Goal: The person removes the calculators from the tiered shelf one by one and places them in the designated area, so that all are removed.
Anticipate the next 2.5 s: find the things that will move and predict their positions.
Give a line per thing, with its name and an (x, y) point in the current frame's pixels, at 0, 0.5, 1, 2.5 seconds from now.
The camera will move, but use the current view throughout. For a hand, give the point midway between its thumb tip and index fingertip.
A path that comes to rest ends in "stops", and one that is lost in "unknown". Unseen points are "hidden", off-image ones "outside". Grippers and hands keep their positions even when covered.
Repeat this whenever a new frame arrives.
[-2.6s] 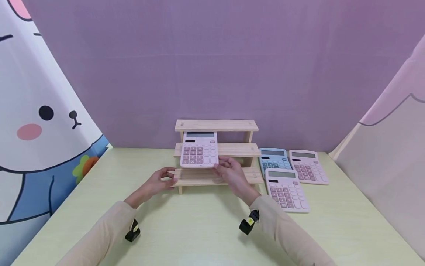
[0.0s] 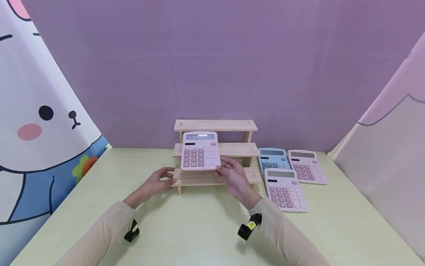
pink calculator: (201, 151) (202, 152) (207, 154) (241, 158)
right hand: (216, 163) (217, 164) (224, 167) (259, 172)

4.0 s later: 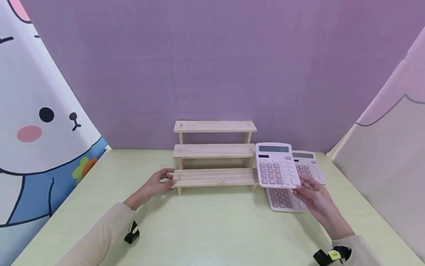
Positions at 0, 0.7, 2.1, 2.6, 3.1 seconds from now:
pink calculator: (277, 165) (288, 174) (317, 181) (322, 186) (327, 191)
right hand: (296, 182) (308, 191) (340, 200) unknown

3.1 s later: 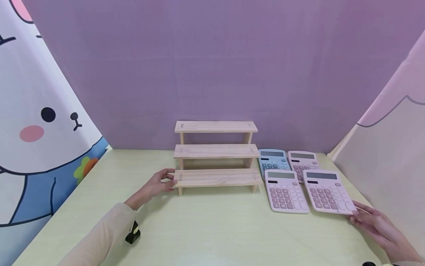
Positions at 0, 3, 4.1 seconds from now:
right hand: (353, 209) (344, 213) (349, 211)

